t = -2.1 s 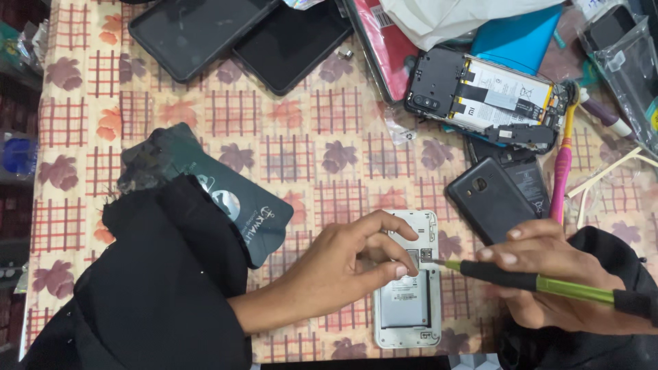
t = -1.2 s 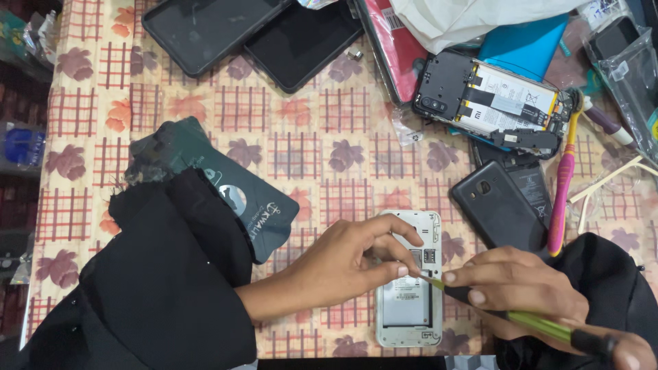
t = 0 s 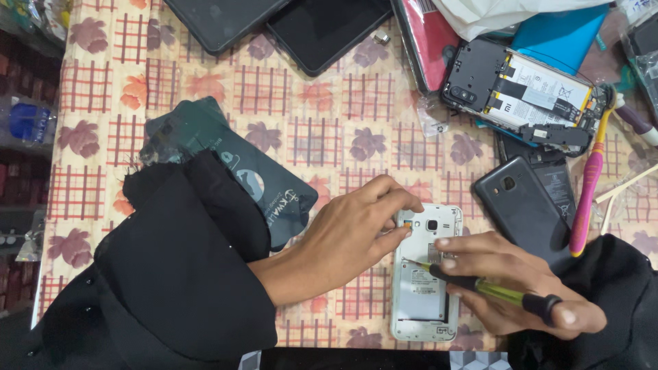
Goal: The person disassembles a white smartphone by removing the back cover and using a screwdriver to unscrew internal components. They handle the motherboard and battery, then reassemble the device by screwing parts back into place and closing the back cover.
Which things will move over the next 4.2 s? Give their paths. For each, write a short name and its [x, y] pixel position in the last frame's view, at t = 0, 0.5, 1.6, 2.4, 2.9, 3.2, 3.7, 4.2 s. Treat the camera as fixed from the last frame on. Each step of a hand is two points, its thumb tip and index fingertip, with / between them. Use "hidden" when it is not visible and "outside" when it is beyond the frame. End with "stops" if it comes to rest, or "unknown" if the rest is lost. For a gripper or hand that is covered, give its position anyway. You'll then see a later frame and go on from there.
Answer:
green and black screwdriver: [485, 288] [451, 279] [453, 274] [450, 280] [452, 259] [446, 278] [437, 297] [449, 250]
right hand: [553, 311]/[457, 275] [441, 281]/[436, 268] [433, 287]/[440, 264] [449, 289]/[444, 271] [437, 281]/[427, 255] [443, 299]/[409, 252] [471, 331]/[416, 279] [467, 290]/[438, 258]

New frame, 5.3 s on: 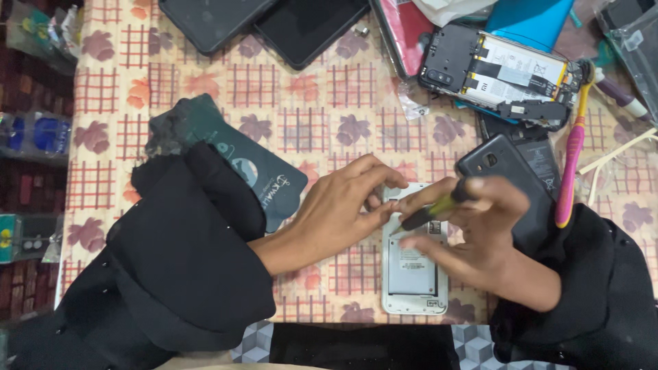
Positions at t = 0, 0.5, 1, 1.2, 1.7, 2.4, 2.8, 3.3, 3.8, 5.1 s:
green and black screwdriver: [434, 211] [562, 177] [514, 176] [506, 178] [501, 178] [495, 176] [496, 181] [499, 184] [494, 197] [500, 200]
left hand: [393, 210]/[401, 185] [400, 250]/[405, 178] stops
right hand: [410, 246]/[467, 199] [522, 186]/outside [485, 187]/[568, 155] [475, 186]/[546, 155] [472, 189]/[544, 158] [464, 197]/[525, 158] [457, 195]/[526, 160] [464, 199]/[528, 164] [469, 218]/[476, 187] [488, 215]/[470, 201]

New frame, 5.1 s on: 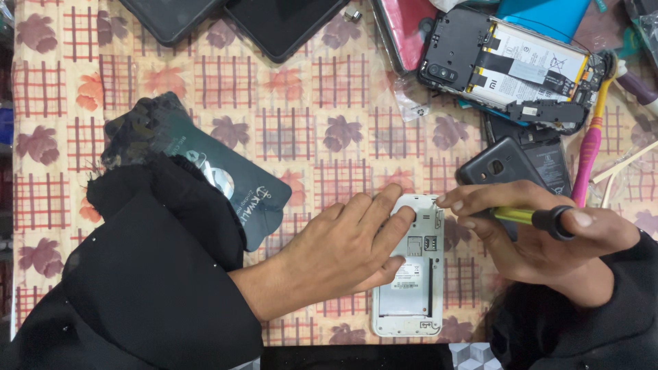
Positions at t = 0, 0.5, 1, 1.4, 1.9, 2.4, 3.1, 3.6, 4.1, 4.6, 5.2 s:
green and black screwdriver: [505, 214] [504, 217] [504, 208] [503, 203] [503, 204] [503, 211] [495, 226] [494, 240] [476, 251] [471, 264] [483, 253]
right hand: [492, 230]/[472, 214] [526, 228]/[477, 222] [487, 233]/[465, 203] [469, 211]/[558, 187] [475, 215]/[567, 194] [470, 215]/[552, 201] [501, 242]/[476, 205] [568, 244]/[461, 235] [473, 262]/[448, 235] [479, 277]/[467, 247] [451, 267]/[525, 257]

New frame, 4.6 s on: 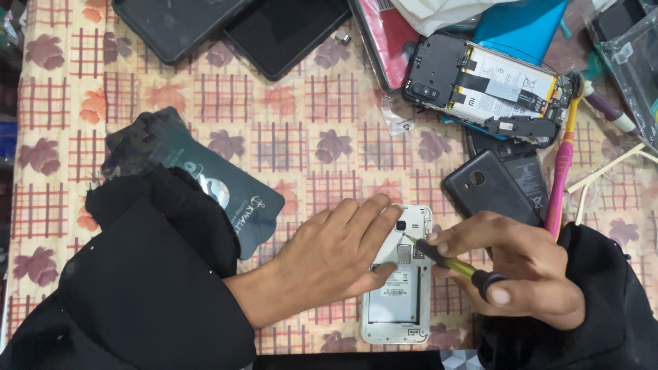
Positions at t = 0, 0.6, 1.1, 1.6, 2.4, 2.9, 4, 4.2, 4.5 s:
green and black screwdriver: [452, 263] [462, 251] [457, 251] [460, 259] [464, 247] [481, 255] [422, 280] [412, 292] [415, 289]
left hand: [389, 272]/[390, 206] [388, 272]/[390, 204] [388, 274]/[389, 206] [390, 271]/[390, 204] [387, 270]/[390, 203] [391, 272]/[392, 203] [387, 283]/[396, 212] [387, 287]/[394, 217] [399, 292]/[398, 213]
right hand: [461, 277]/[447, 244] [435, 267]/[497, 250] [440, 259]/[503, 255] [440, 260]/[513, 263] [453, 271]/[454, 252] [550, 258]/[453, 255] [405, 295]/[445, 282] [403, 305]/[426, 305] [403, 303]/[425, 299]

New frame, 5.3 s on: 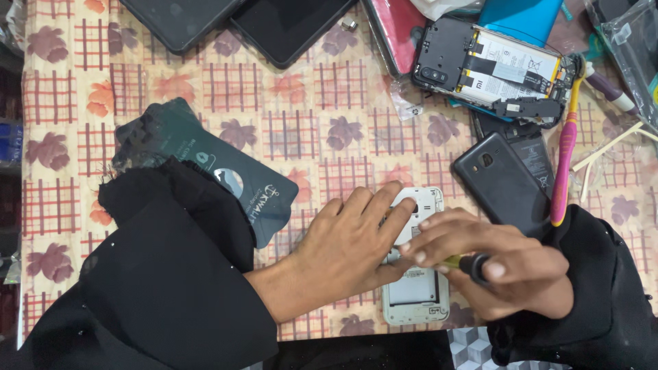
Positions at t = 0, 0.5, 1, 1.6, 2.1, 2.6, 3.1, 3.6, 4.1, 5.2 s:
green and black screwdriver: [446, 261] [444, 268] [440, 267] [446, 265] [438, 273] [472, 279] [467, 278] [472, 290] [457, 306] [452, 307]
left hand: [401, 269]/[405, 199] [401, 268]/[403, 200] [394, 265]/[402, 201] [395, 270]/[406, 206] [371, 257]/[402, 204] [373, 247]/[400, 204] [374, 245]/[399, 202] [372, 247]/[400, 200] [370, 246]/[401, 203] [363, 239]/[401, 204]
right hand: [430, 278]/[476, 265] [426, 278]/[498, 277] [441, 282]/[428, 254] [432, 274]/[467, 266] [442, 279]/[427, 255] [533, 291]/[438, 274] [529, 295]/[441, 271] [421, 282]/[413, 266] [438, 294]/[407, 263] [425, 281]/[403, 260]

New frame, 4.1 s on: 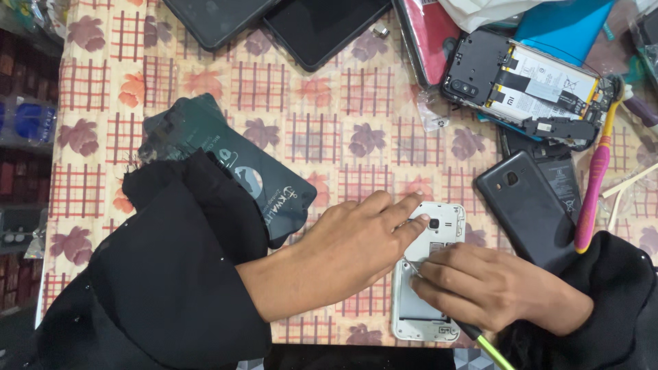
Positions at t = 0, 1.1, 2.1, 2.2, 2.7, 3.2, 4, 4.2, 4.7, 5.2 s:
green and black screwdriver: [470, 329] [465, 330] [428, 341] [428, 342] [485, 303] [419, 338] [530, 340] [544, 346] [574, 290] [572, 262]
left hand: [383, 258]/[419, 217] [376, 249]/[419, 218] [381, 248]/[419, 218] [379, 249]/[417, 219] [376, 253]/[419, 218] [369, 259]/[411, 230] [383, 274]/[388, 251] [390, 273]/[384, 261] [385, 271]/[376, 264] [381, 261]/[371, 261]
right hand: [450, 314]/[421, 278] [437, 299]/[417, 276] [423, 294]/[417, 280] [426, 298]/[414, 282] [424, 284]/[416, 273] [443, 314]/[415, 287] [481, 330]/[485, 307] [494, 340]/[497, 314] [510, 251]/[506, 237] [504, 229]/[493, 214]

